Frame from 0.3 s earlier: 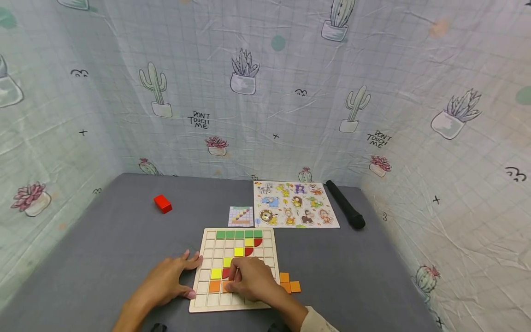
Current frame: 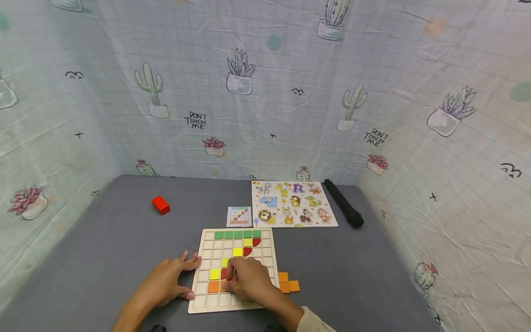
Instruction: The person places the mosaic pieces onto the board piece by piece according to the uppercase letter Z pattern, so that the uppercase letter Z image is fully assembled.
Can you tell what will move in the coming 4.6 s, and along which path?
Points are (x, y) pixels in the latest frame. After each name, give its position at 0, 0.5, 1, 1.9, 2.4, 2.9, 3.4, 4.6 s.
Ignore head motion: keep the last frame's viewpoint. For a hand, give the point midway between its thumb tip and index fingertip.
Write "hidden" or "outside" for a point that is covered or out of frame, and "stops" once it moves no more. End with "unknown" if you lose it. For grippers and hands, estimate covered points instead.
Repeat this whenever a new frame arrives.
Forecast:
orange square mosaic tile: (283, 277) (283, 277) (283, 276) (283, 276) (262, 272) (240, 283) (236, 285) (237, 286)
right hand: (224, 286) (225, 285) (259, 267) (280, 276) (259, 269) (240, 281) (236, 286) (282, 282)

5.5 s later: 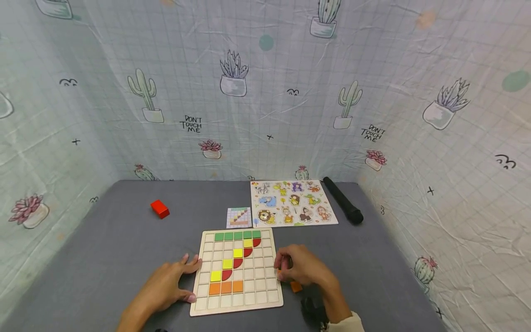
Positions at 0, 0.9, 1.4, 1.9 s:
orange square mosaic tile: (283, 274) (249, 286) stops
right hand: (275, 276) (248, 285) (252, 281) (288, 287)

